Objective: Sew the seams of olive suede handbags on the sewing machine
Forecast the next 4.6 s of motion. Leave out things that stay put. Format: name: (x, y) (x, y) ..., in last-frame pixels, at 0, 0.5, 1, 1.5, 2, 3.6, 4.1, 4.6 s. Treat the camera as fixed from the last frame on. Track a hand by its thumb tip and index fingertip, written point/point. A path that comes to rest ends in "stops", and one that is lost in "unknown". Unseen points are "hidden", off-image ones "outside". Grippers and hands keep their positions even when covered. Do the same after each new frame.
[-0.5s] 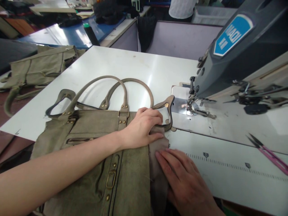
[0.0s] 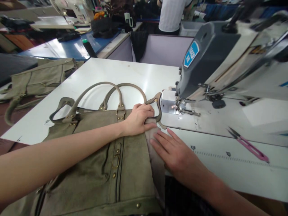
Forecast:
olive suede handbag: (99, 167) (128, 112) (129, 129) (132, 121) (132, 121) (115, 146) (116, 139) (115, 136)
right hand: (164, 153)/(151, 143) (172, 118)/(164, 110) (185, 127)/(171, 119) (184, 125)/(172, 115) (185, 125)/(172, 117) (184, 167)/(166, 161) (185, 174)/(168, 164) (186, 187)/(167, 165)

